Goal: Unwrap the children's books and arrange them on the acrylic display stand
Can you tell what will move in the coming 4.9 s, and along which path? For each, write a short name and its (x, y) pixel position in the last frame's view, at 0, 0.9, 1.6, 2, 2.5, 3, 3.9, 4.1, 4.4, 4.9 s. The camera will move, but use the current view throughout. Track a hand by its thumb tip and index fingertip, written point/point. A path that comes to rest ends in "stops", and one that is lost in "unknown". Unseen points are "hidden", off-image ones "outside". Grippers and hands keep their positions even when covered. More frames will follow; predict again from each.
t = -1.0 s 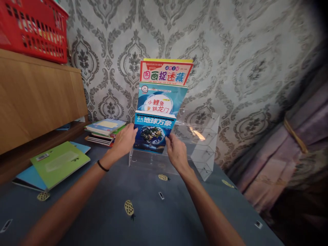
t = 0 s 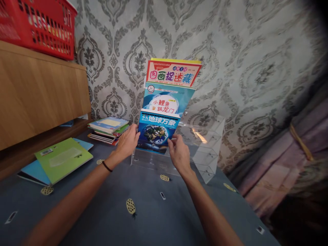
left hand: (138, 133)/(138, 131) (138, 132)/(139, 126) (138, 132)/(138, 119) (137, 132)/(139, 118) (138, 133)/(139, 117) (138, 133)/(139, 118) (136, 132)/(137, 123) (135, 131)/(136, 123) (139, 132)/(138, 133) (139, 131)/(139, 130)

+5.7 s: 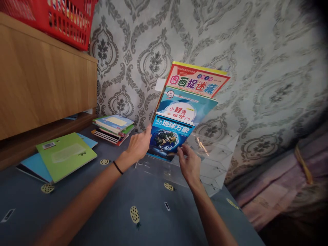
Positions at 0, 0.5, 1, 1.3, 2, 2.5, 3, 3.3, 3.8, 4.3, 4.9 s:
green-backed book with girl on cover: (66, 156) (66, 156) (66, 156) (66, 156) (66, 156) (66, 156) (65, 152) (65, 152) (75, 166) (104, 219) (105, 215)
left hand: (149, 136)/(149, 123) (148, 135)/(150, 123) (148, 135)/(149, 123) (147, 135)/(155, 121) (149, 137)/(158, 122) (104, 156)/(106, 151) (71, 166)/(76, 155) (69, 167)/(75, 155) (71, 189)/(88, 171) outside/(112, 240) (100, 179)/(109, 173)
right hand: (178, 148)/(177, 146) (177, 147)/(177, 147) (176, 147)/(177, 148) (180, 146)/(183, 143) (156, 143)/(163, 129) (152, 143)/(160, 129) (154, 148)/(161, 133) (156, 153)/(163, 137) (129, 174)/(129, 162) (118, 215)/(121, 192) (122, 216)/(122, 206)

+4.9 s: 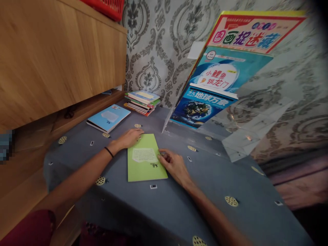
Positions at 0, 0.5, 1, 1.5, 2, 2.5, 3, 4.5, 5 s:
green-backed book with girl on cover: (145, 156) (145, 157) (146, 157) (147, 157) (146, 158) (146, 159) (149, 159) (150, 157) (152, 157)
left hand: (139, 136)/(144, 133) (127, 131)/(131, 134) (126, 133)/(129, 137) (126, 135)/(129, 140) (135, 138)/(141, 137) (146, 136)/(157, 137) (148, 138)/(158, 138) (155, 146)/(162, 148) (156, 148)/(163, 152)
right hand: (159, 156)/(157, 152) (133, 142)/(130, 136) (133, 140)/(131, 136) (145, 139)/(144, 136) (154, 140)/(152, 135) (160, 140)/(154, 135) (165, 149)/(155, 143) (167, 156)/(157, 153) (168, 158)/(158, 157)

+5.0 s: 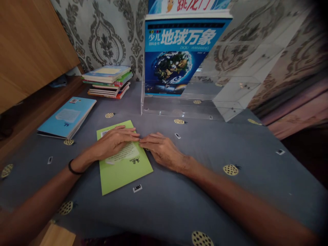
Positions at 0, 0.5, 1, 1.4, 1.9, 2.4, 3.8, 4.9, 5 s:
left hand: (130, 140)/(141, 140) (132, 143)/(142, 144) (133, 148)/(144, 149) (136, 153)/(147, 152) (134, 157)/(149, 158) (135, 169)/(151, 169) (95, 206)/(116, 189) (98, 175)/(119, 170) (96, 171)/(114, 165)
right hand: (148, 146)/(137, 148) (150, 150)/(137, 153) (151, 154)/(141, 158) (152, 158)/(143, 162) (154, 164)/(146, 168) (157, 167)/(150, 174) (152, 176)/(141, 182) (149, 177)/(134, 174) (146, 181)/(134, 170)

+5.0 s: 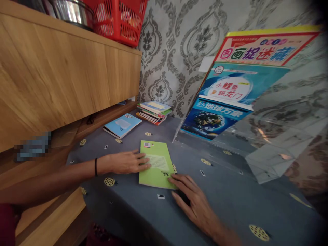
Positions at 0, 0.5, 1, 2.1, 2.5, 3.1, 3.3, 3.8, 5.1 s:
green-backed book with girl on cover: (156, 164) (171, 163) (156, 172) (156, 179) (157, 179) (157, 180) (158, 180) (158, 180) (160, 176)
left hand: (137, 167)/(150, 169) (158, 154)/(154, 161) (150, 144)/(147, 140) (146, 155)/(151, 151) (147, 156)/(155, 150) (154, 156)/(166, 154) (157, 155)/(171, 155) (163, 154)/(176, 157) (167, 164)/(177, 171)
right hand: (173, 192)/(166, 178) (180, 176)/(177, 170) (175, 159)/(172, 162) (149, 161)/(151, 150) (155, 162)/(157, 152) (169, 167)/(167, 155) (172, 168)/(170, 156) (176, 170)/(173, 160) (181, 178)/(173, 173)

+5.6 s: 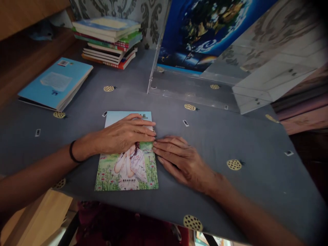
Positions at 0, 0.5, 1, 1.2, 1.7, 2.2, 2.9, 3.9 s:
green-backed book with girl on cover: (128, 150) (127, 150) (126, 151) (126, 152) (125, 153) (124, 152) (120, 152) (127, 150)
left hand: (142, 139)/(156, 141) (142, 149)/(157, 155) (145, 169)/(158, 172) (144, 176)/(157, 178) (138, 199)/(154, 193) (129, 221)/(143, 202) (106, 232)/(120, 209) (91, 145)/(91, 124)
right hand: (159, 158)/(147, 152) (160, 172)/(149, 167) (164, 193)/(150, 187) (164, 200)/(149, 193) (164, 213)/(150, 207) (153, 211)/(139, 205) (133, 212)/(123, 207) (132, 153)/(131, 134)

